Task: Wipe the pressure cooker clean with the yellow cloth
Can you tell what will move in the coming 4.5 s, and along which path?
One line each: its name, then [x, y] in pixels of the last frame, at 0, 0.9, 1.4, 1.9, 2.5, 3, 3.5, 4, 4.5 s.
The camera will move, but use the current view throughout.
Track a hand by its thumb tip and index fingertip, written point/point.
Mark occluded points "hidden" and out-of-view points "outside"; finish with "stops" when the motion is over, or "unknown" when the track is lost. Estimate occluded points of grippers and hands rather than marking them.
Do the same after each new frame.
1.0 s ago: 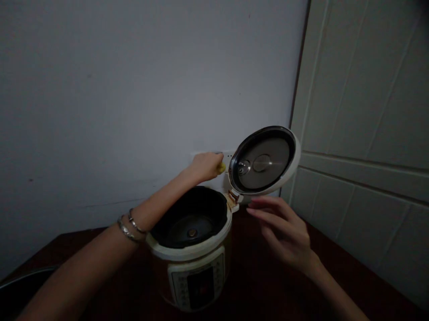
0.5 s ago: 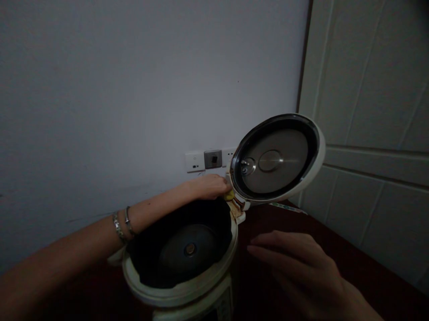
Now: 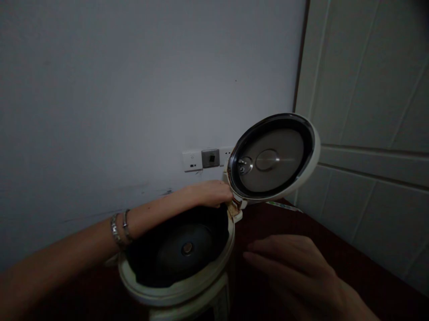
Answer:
yellow cloth: hidden hidden hidden hidden hidden [239, 193] [309, 177] [252, 222] [235, 218]
left hand: [220, 200]/[226, 204] [221, 195]/[225, 200] [231, 213]/[232, 219] unknown
right hand: [277, 266]/[250, 261] [284, 278]/[255, 272] [286, 285]/[255, 278] [289, 290]/[258, 283] [294, 303]/[261, 293] [275, 230]/[275, 198] [318, 198]/[306, 163] [255, 229]/[245, 214] [249, 224]/[231, 214]

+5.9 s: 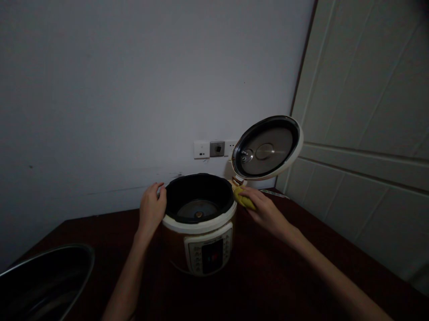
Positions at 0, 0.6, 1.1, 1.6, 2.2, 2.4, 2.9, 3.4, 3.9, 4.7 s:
yellow cloth: [243, 198] [200, 218] [186, 215] [151, 219] [229, 232] [247, 231] [206, 240] [257, 198] [240, 231] [239, 221]
left hand: [164, 188]/[166, 184] [148, 190]/[153, 187] [156, 197]/[158, 204] unknown
right hand: [251, 206]/[239, 195] [205, 239]/[190, 228] [185, 226]/[181, 203] [143, 227]/[144, 217] [243, 239]/[223, 223] [259, 241]/[238, 219] [212, 243]/[199, 229] [255, 200]/[251, 192] [240, 235]/[233, 222] [238, 228]/[231, 215]

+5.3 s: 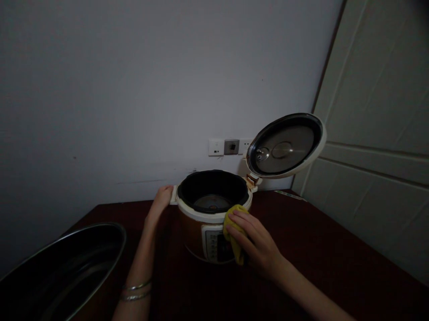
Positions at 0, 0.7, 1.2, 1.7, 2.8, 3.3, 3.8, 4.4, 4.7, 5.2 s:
yellow cloth: [234, 230] [175, 212] [226, 226] [272, 208] [249, 184] [265, 182] [240, 152] [236, 170] [232, 170] [223, 166]
left hand: [174, 187]/[175, 193] [174, 187]/[174, 193] [174, 187]/[175, 193] [174, 187]/[176, 193] [171, 179]/[170, 174] [259, 191]/[261, 173] [236, 156]/[240, 147] [228, 168]/[237, 172] [227, 167]/[231, 173] [216, 167]/[224, 170]
right hand: [241, 238]/[228, 227] [173, 215]/[170, 211] [235, 234]/[220, 222] [279, 217]/[264, 198] [245, 187]/[243, 173] [266, 180]/[270, 159] [270, 180]/[275, 159] [262, 186]/[256, 173] [263, 186]/[256, 173] [268, 188]/[260, 175]

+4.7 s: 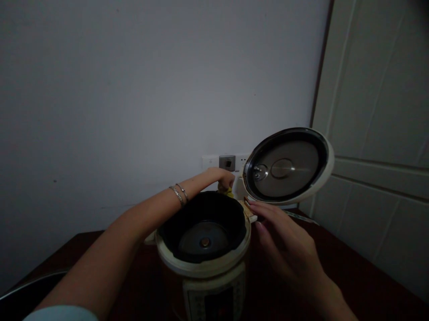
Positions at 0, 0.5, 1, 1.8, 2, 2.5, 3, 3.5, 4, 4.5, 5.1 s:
yellow cloth: [228, 192] [218, 187] [206, 185] [212, 185] [203, 185] [192, 187] [191, 187] [181, 191] [162, 211] [203, 235] [209, 241]
left hand: [222, 189]/[227, 195] [209, 188]/[219, 191] [200, 191]/[207, 190] [212, 190]/[209, 189] [205, 189]/[202, 189] [192, 191]/[189, 192] [195, 191]/[189, 192] [181, 194]/[179, 197] [163, 216]/[164, 218] [197, 240]/[203, 228] [207, 251]/[212, 248]
right hand: [260, 226]/[249, 208] [267, 230]/[254, 212] [266, 232]/[255, 213] [244, 248]/[228, 237] [244, 247]/[228, 238] [236, 256]/[224, 243] [238, 255]/[228, 253] [237, 255]/[227, 254] [237, 255]/[228, 254] [259, 253]/[243, 234] [274, 249]/[255, 233]

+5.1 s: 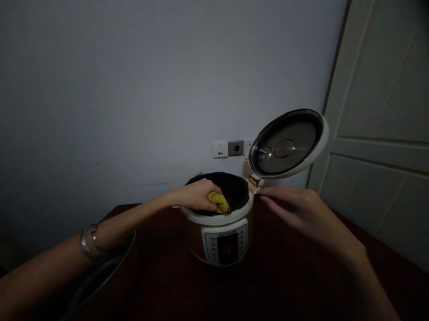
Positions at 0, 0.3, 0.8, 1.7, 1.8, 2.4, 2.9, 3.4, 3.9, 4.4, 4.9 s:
yellow cloth: [219, 202] [246, 187] [251, 200] [262, 208] [261, 207] [259, 213] [253, 218] [199, 233] [236, 239] stops
left hand: [217, 207]/[221, 206] [246, 192]/[244, 187] [257, 195]/[243, 180] [170, 191]/[174, 193] [172, 190]/[175, 192] [174, 188]/[177, 189] [176, 185]/[179, 186] [176, 185]/[180, 185] [178, 185]/[177, 182] [188, 191]/[188, 192] [204, 238]/[199, 239]
right hand: [266, 200]/[253, 192] [254, 204]/[258, 165] [243, 207]/[244, 196] [265, 214]/[259, 195] [264, 215]/[258, 196] [259, 219]/[257, 203] [253, 227]/[250, 214] [201, 250]/[191, 243] [244, 250]/[230, 235] [242, 241]/[225, 228] [239, 242]/[223, 231]

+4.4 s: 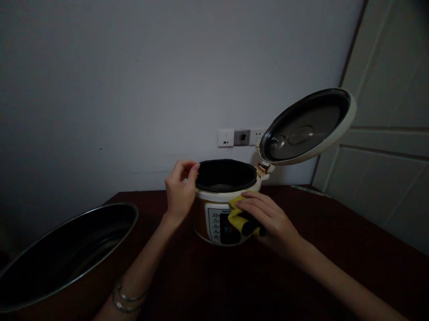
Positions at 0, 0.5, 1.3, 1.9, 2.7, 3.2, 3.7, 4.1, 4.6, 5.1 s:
yellow cloth: [244, 216] [242, 217] [242, 219] [258, 218] [267, 215] [264, 232] [264, 230] [268, 205] [268, 204] [268, 194]
left hand: [197, 167]/[197, 168] [210, 217]/[205, 219] [213, 213]/[202, 224] stops
right hand: [251, 220]/[235, 205] [249, 221]/[232, 208] [248, 221]/[235, 205] [259, 222]/[248, 198] [267, 217]/[260, 202] [261, 233]/[257, 218] [261, 227]/[259, 218] [265, 206]/[264, 198] [263, 203]/[264, 199] [266, 189]/[262, 191]

